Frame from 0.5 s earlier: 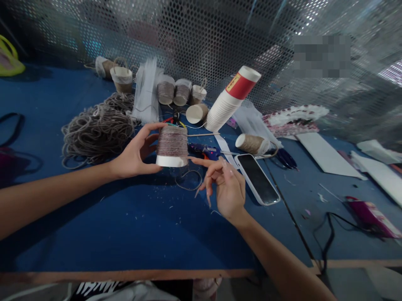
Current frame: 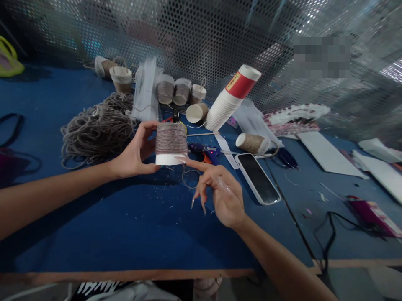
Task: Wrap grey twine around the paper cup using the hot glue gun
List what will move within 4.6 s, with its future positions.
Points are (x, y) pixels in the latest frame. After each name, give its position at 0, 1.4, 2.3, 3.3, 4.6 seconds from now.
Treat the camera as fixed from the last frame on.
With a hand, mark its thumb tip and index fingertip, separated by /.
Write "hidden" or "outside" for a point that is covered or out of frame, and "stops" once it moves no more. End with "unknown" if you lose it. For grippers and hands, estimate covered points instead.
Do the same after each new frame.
twine-wrapped paper cup: (171, 144) (164, 134) (165, 136) (165, 137) (164, 134)
blue hot glue gun: (207, 152) (207, 152) (220, 143) (216, 148) (226, 146)
left hand: (164, 167)/(163, 129) (168, 161)/(153, 117) (167, 163)/(153, 118) (167, 163)/(158, 118) (164, 161)/(154, 117)
right hand: (218, 178)/(203, 184) (197, 181)/(202, 173) (210, 153)/(223, 157) (206, 161)/(223, 162) (216, 158)/(231, 161)

